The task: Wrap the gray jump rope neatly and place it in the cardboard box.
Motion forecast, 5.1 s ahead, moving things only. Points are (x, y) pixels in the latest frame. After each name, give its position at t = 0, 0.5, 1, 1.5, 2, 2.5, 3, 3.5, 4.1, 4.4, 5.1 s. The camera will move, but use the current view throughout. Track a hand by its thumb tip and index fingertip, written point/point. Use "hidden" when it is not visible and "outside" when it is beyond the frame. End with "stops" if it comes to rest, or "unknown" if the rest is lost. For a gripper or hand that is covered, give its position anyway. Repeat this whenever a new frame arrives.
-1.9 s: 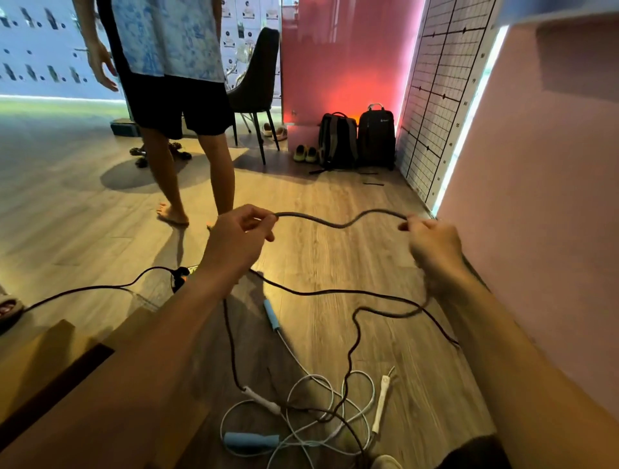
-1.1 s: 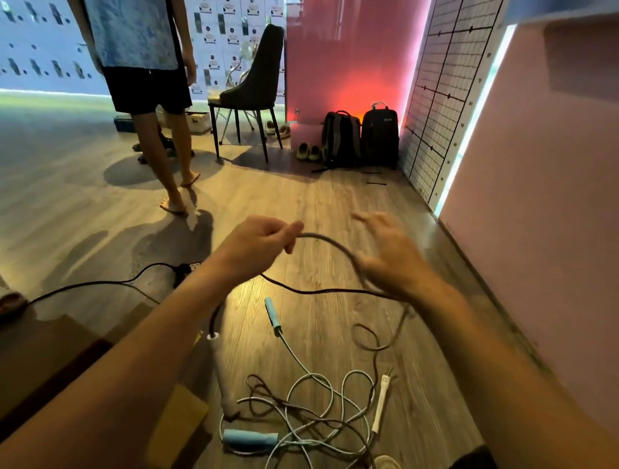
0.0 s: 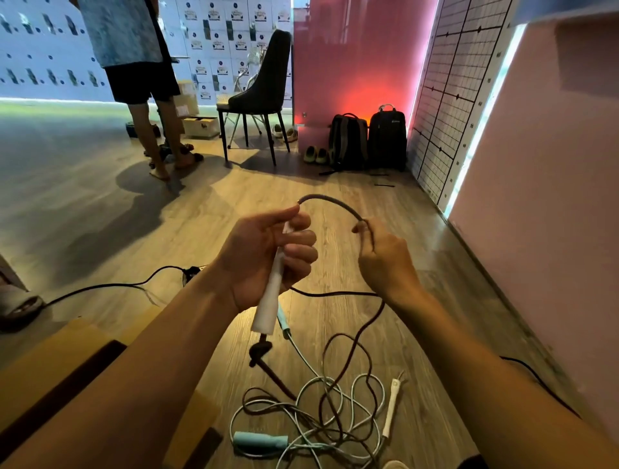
gray jump rope with white handles: (334, 309) (335, 290) (315, 282) (342, 300) (289, 272) (304, 288) (325, 296) (293, 266) (264, 267) (279, 271) (317, 278)
left hand: (301, 213)/(295, 229) (248, 185)/(247, 192) (256, 203)/(264, 217) (314, 213)/(312, 241) (183, 184)/(201, 195) (278, 220)/(273, 247) (315, 224)/(300, 265) (202, 184)/(214, 194) (141, 175)/(179, 185) (256, 201)/(254, 221) (303, 217)/(297, 259)
right hand: (362, 222)/(352, 227) (330, 254)/(328, 281) (332, 245)/(337, 258) (351, 222)/(366, 257) (308, 275)/(331, 298) (311, 252)/(334, 264) (343, 228)/(352, 230) (345, 244)/(336, 249) (304, 274)/(310, 292) (293, 274)/(313, 299) (343, 234)/(336, 240)

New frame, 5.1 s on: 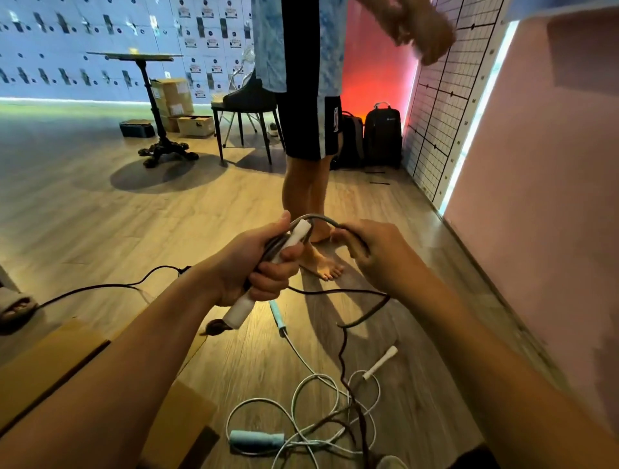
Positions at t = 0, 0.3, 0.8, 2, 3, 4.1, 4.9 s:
gray jump rope with white handles: (309, 276) (310, 263) (286, 258) (267, 274) (313, 280) (241, 263) (323, 287)
left hand: (295, 215)/(288, 257) (280, 194)/(289, 227) (174, 191)/(181, 196) (126, 191)/(149, 200) (303, 195)/(311, 234) (129, 189)/(160, 191) (317, 240)/(310, 288)
right hand: (335, 232)/(328, 237) (335, 222)/(330, 254) (339, 250)/(331, 259) (319, 277)/(322, 296) (346, 218)/(342, 230) (270, 281)/(290, 308) (338, 230)/(329, 262)

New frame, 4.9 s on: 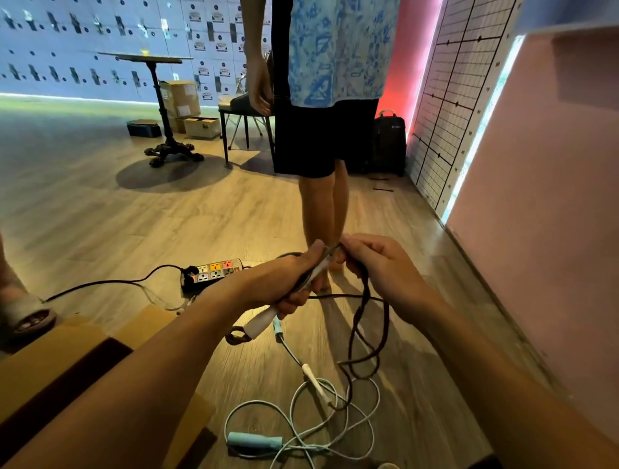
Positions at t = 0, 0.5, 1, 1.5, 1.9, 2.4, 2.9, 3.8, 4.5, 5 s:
gray jump rope with white handles: (329, 290) (316, 270) (310, 258) (302, 283) (291, 281) (282, 281) (262, 264) (323, 271) (302, 264) (293, 258)
left hand: (324, 244)/(316, 291) (319, 212)/(310, 249) (283, 199)/(281, 230) (304, 215)/(297, 247) (289, 206)/(283, 236) (230, 191)/(250, 197) (154, 195)/(185, 198) (331, 270)/(312, 293) (313, 252)/(295, 273) (289, 205)/(287, 242)
right hand: (346, 234)/(336, 265) (363, 220)/(351, 245) (415, 223)/(401, 226) (341, 237)/(349, 206) (307, 272)/(300, 266) (321, 266)/(307, 263) (342, 259)/(347, 286) (406, 217)/(388, 242) (357, 231)/(350, 239) (368, 238)/(356, 243)

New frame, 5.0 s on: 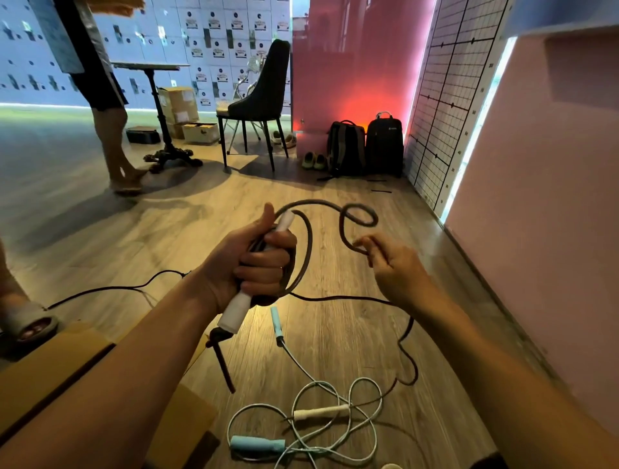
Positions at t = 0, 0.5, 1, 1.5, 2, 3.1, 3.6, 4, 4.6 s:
gray jump rope with white handles: (290, 261) (301, 276) (248, 252) (223, 250) (291, 285) (286, 248) (256, 248) (216, 240) (260, 267)
left hand: (285, 209)/(283, 245) (303, 220)/(294, 261) (139, 201)/(181, 205) (164, 196)/(187, 203) (307, 245)/(311, 287) (254, 188)/(285, 217) (187, 201)/(237, 203) (169, 191)/(197, 193) (286, 235)/(285, 262)
right hand: (364, 240)/(353, 244) (381, 228)/(367, 242) (344, 262)/(342, 291) (314, 263)/(339, 295) (345, 245)/(344, 240) (336, 236)/(335, 268) (300, 263)/(292, 277) (282, 282)/(281, 309) (298, 273)/(298, 282)

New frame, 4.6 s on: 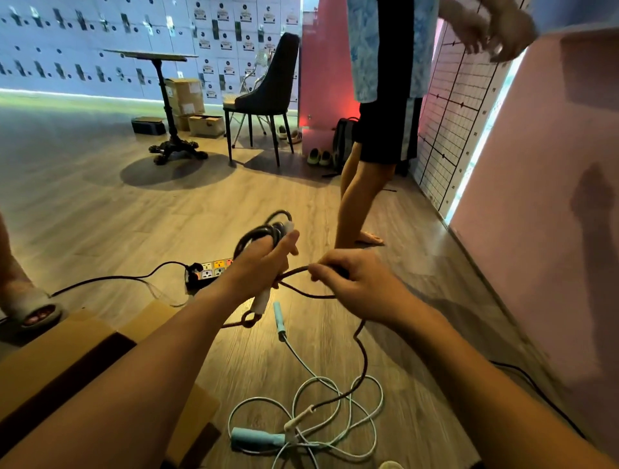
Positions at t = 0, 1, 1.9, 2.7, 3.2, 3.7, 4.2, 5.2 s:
gray jump rope with white handles: (271, 261) (312, 286) (296, 238) (200, 226) (241, 226) (297, 277) (305, 285) (290, 240)
left hand: (297, 229)/(295, 256) (352, 250)/(332, 297) (269, 179)/(302, 204) (145, 186)/(173, 193) (260, 194)/(269, 212) (333, 239)/(321, 282) (336, 295)/(318, 291) (280, 195)/(287, 205)
right hand: (310, 267)/(309, 277) (349, 235)/(348, 265) (332, 227)/(330, 263) (275, 283)/(279, 305) (313, 249)/(315, 276) (326, 254)/(334, 273) (344, 247)/(341, 259) (337, 246)/(321, 255)

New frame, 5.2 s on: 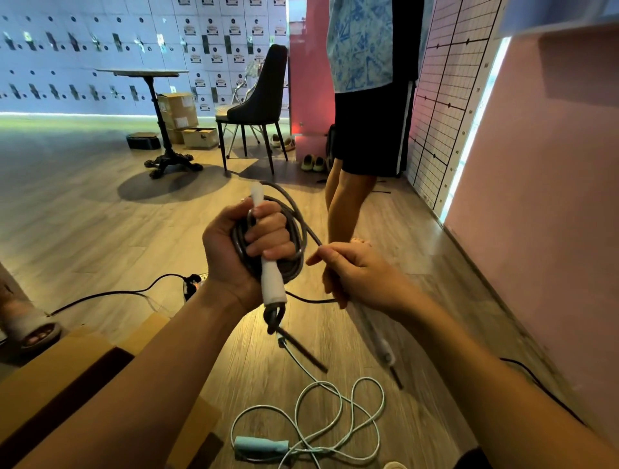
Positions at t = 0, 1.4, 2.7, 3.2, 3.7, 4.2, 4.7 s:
gray jump rope with white handles: (276, 247) (265, 250) (120, 311) (70, 425) (122, 435) (126, 438) (118, 438)
left hand: (262, 204)/(269, 213) (259, 220)/(262, 228) (113, 287)/(120, 275) (66, 414)/(70, 399) (128, 439)/(113, 424) (131, 444)/(112, 433) (115, 435)/(109, 431)
right hand: (322, 250)/(308, 259) (307, 220)/(288, 235) (110, 293)/(126, 295) (68, 414)/(92, 389) (122, 413)/(141, 395) (129, 416)/(143, 402) (142, 395)/(144, 391)

